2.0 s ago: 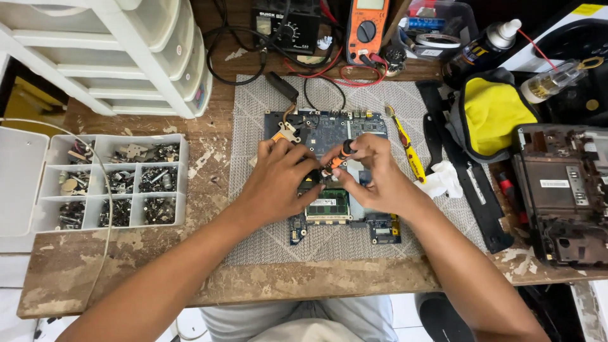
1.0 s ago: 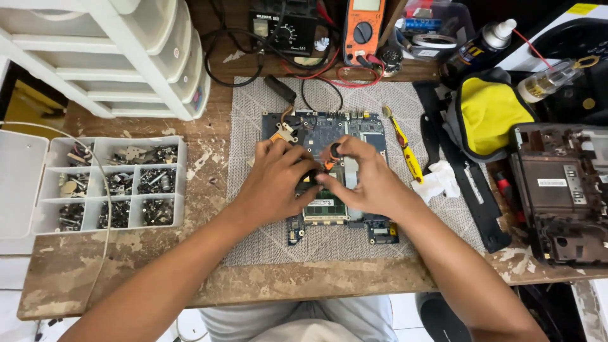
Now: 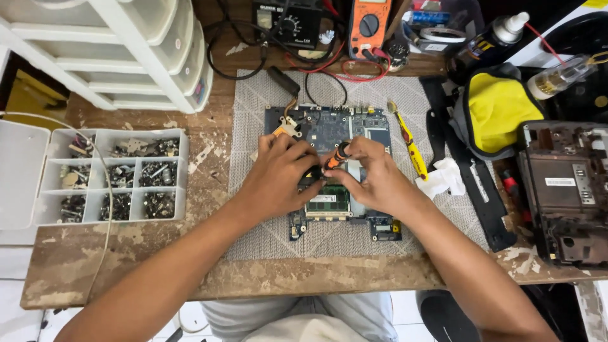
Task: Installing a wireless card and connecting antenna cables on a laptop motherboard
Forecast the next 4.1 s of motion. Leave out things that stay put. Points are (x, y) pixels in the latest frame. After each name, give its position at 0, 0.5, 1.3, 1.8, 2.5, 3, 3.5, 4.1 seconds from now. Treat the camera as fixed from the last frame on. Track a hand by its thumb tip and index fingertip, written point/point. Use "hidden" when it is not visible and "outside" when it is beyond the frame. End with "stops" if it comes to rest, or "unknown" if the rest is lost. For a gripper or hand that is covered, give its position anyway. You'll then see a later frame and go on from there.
orange and black screwdriver: (335, 159) (332, 161) (371, 134) (353, 143) (354, 142) (352, 143) (346, 149) (334, 163)
right hand: (340, 174)/(351, 152) (329, 173)/(345, 150) (361, 150)/(404, 121) (343, 162)/(375, 127) (346, 160)/(378, 122) (341, 161)/(370, 125) (336, 167)/(362, 132) (333, 175)/(340, 149)

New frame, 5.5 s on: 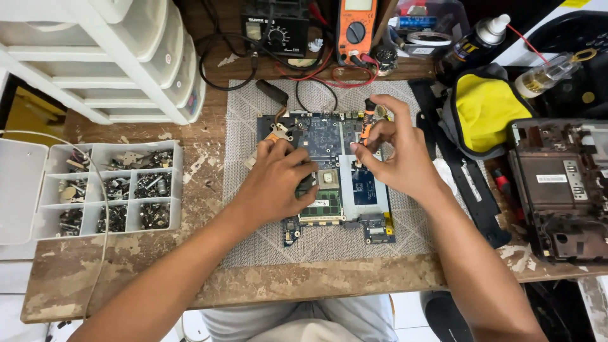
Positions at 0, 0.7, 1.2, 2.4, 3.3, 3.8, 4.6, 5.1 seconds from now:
orange and black screwdriver: (366, 129) (397, 146) (403, 163) (399, 145) stops
left hand: (314, 190)/(313, 173) (325, 189)/(328, 174) (324, 185)/(333, 173) (318, 179)/(333, 163) (319, 177)/(332, 155) (318, 175)/(330, 152) (317, 182)/(327, 179) (319, 177)/(326, 175)
right hand: (355, 147)/(375, 98) (390, 156)/(385, 124) (393, 158)/(386, 132) (343, 175)/(337, 172) (343, 173)/(337, 171) (342, 172)/(336, 170) (343, 173)/(333, 172) (342, 167)/(332, 166)

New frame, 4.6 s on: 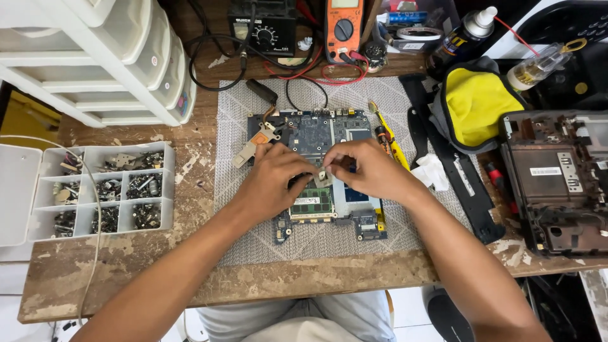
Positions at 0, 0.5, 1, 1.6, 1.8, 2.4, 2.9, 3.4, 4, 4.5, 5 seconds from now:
small thin beige square pad: (322, 175) (323, 173) (323, 167) (324, 164) (322, 163) (316, 164) (317, 164) (319, 166) stops
right hand: (332, 170)/(323, 170) (330, 164)/(321, 163) (338, 159)/(325, 160) (338, 170)/(327, 160) (334, 166)/(326, 156) (321, 175)/(316, 162) (324, 171)/(319, 167) (327, 169)/(321, 167) (329, 169)/(320, 164) (330, 169)/(324, 168) (327, 163)/(321, 161)

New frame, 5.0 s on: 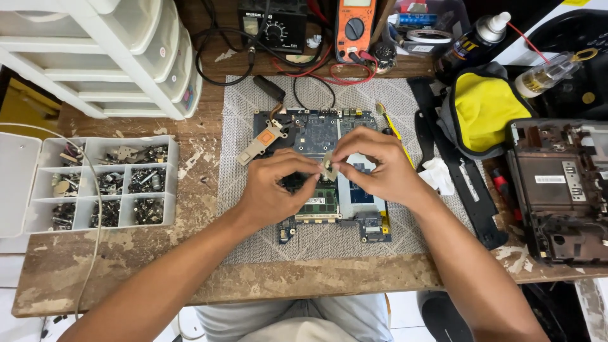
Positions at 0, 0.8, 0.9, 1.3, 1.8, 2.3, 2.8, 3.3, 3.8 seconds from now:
left hand: (316, 173)/(325, 172) (312, 171)/(310, 161) (313, 171)/(309, 161) (314, 172)/(310, 162) (318, 171)/(312, 160) (321, 170)/(314, 162) (318, 170)/(310, 159) (313, 168)/(308, 158) (310, 165)/(305, 156)
right hand: (335, 163)/(330, 162) (329, 167)/(319, 157) (328, 167)/(318, 159) (326, 169)/(319, 163) (324, 170)/(321, 161) (327, 167)/(320, 163) (329, 160)/(326, 159) (337, 154)/(335, 153) (354, 153)/(350, 142)

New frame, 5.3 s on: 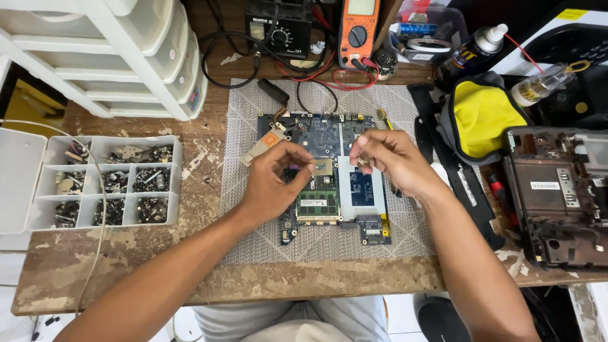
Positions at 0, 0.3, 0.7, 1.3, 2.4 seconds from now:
right hand: (363, 141)/(353, 159) (358, 161)/(348, 161) (389, 142)/(383, 132) (425, 126)/(415, 119) (339, 182)/(327, 175)

